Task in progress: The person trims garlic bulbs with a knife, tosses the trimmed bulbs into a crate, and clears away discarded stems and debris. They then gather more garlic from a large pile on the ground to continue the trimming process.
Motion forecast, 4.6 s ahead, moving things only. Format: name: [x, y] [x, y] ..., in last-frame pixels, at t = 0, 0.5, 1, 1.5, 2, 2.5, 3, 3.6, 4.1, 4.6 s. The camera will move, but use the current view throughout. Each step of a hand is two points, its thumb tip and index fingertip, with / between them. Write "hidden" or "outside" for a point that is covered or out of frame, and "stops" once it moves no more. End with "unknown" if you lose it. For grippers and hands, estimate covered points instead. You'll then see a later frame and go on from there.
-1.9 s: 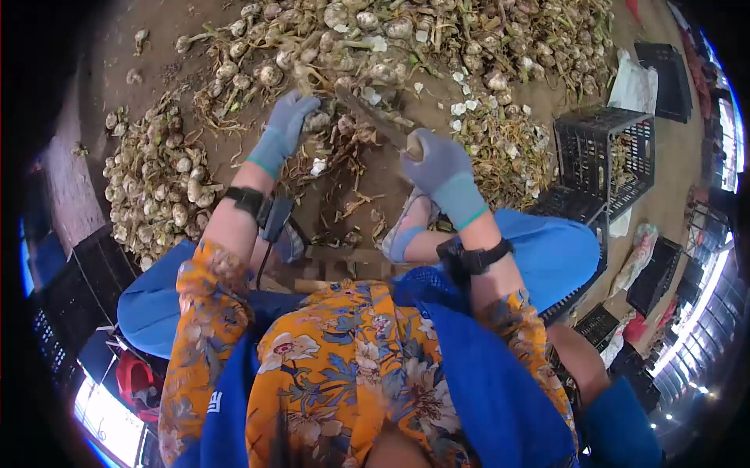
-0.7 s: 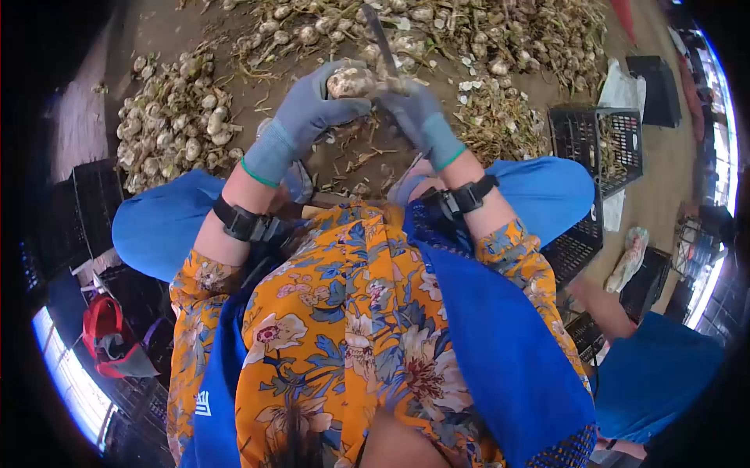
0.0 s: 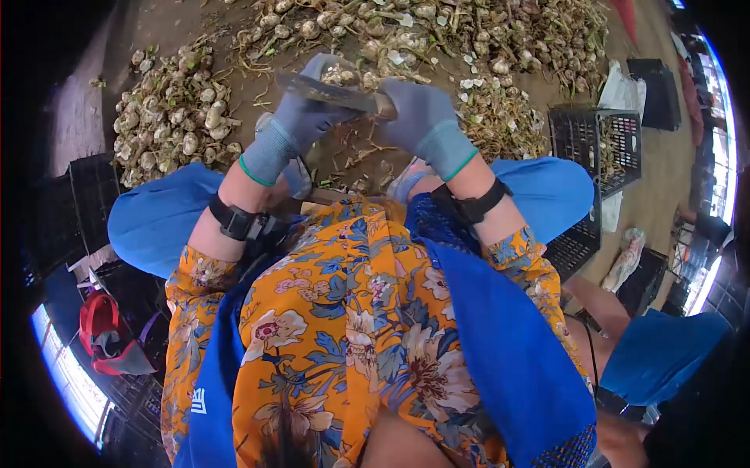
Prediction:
wooden-handled knife: [334, 94] [360, 103] [407, 60] [381, 78] [364, 75] [359, 97] [406, 51] [408, 71] [375, 83] [364, 63]
garlic bulb: [340, 76] [354, 89] [254, 36] hidden hidden hidden hidden hidden hidden hidden
garlic bulb: hidden hidden hidden hidden [344, 51] [355, 77] [347, 95] hidden hidden hidden
left hand: [354, 113]/[347, 72] [371, 118]/[359, 86] [266, 45]/[251, 38] [317, 35]/[302, 23] [350, 64]/[341, 36] [372, 113]/[359, 74] [358, 111]/[350, 78] [275, 118]/[273, 116] [293, 36]/[279, 28] [352, 43]/[350, 18]
right hand: [383, 118]/[388, 100] [389, 114]/[391, 102] [433, 81]/[439, 81] [415, 98]/[423, 88] [399, 97]/[408, 88] [396, 110]/[398, 99] [431, 77]/[438, 72] [438, 94]/[442, 92] [408, 97]/[417, 94] [401, 85]/[410, 74]

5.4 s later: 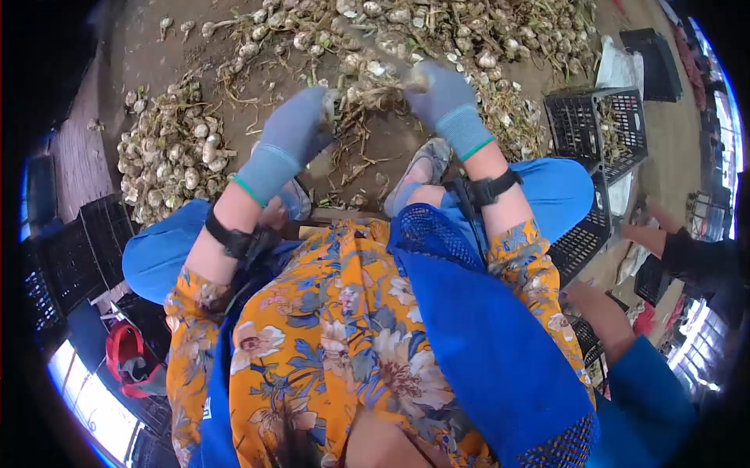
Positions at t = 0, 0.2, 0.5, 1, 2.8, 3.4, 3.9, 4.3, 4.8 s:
wooden-handled knife: [389, 63] [323, 121] [391, 93] [368, 92] hidden [529, 40] [463, 46] [455, 54] [441, 52]
left hand: [339, 120]/[331, 99] [343, 138]/[346, 130] [265, 149]/[263, 144] [283, 54]/[277, 44] [299, 40]/[297, 39] [323, 25]/[315, 12] [314, 35]/[326, 26] outside [328, 20]/[320, 12]
right hand: [409, 91]/[417, 81] [369, 126]/[374, 115] [419, 108]/[427, 106] [400, 101]/[412, 98] [637, 136]/[649, 129] [507, 41]/[505, 37] [441, 58]/[434, 50] [432, 68]/[427, 60] [419, 67]/[416, 62]

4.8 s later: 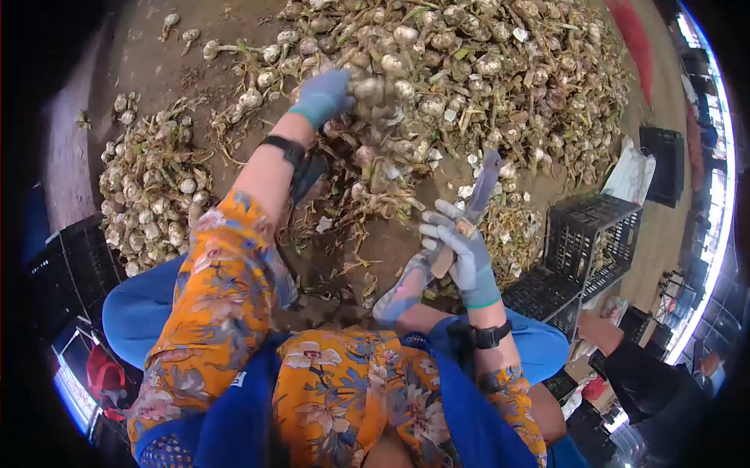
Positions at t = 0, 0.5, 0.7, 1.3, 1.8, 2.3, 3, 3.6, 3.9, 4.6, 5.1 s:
wooden-handled knife: [471, 209] [485, 239] [570, 270] [548, 245] [387, 258] [421, 241] [414, 284] [370, 283] [331, 312] [412, 284] [461, 264]
small garlic stem scraps: [364, 89] [452, 242] [539, 258] [509, 250] hidden hidden hidden hidden hidden hidden hidden
garlic bulb with thick stem: hidden [387, 166] [387, 166] [390, 154] [363, 312] [341, 389] [368, 356] [339, 342] [339, 337] [338, 338] hidden
left hand: [350, 97]/[343, 79] [443, 263]/[446, 238] [420, 234]/[433, 215] [378, 129]/[372, 124] [365, 267]/[375, 260] [356, 343]/[375, 334] [381, 347]/[381, 304] [355, 328]/[352, 295] [351, 328]/[349, 298] [356, 327]/[344, 297] [347, 202]/[349, 190]
right hand: [443, 228]/[440, 207] [450, 250]/[458, 220] [553, 261]/[558, 246] [527, 247]/[529, 226] [400, 292]/[409, 266] [399, 285]/[412, 270] [382, 319]/[366, 312] [396, 307]/[405, 293] [379, 327]/[382, 316] [436, 255]/[445, 247] [445, 264]/[453, 254]

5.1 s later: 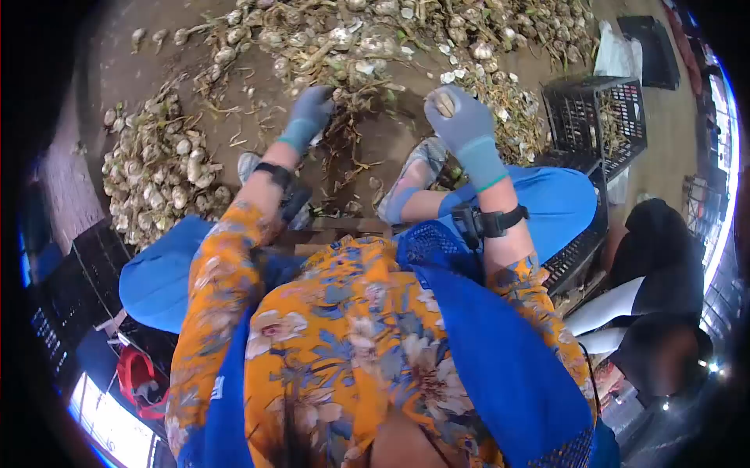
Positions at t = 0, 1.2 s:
left hand: [328, 101]/[327, 92] [297, 109]/[301, 109]
right hand: [426, 104]/[434, 98] [642, 110]/[649, 100]

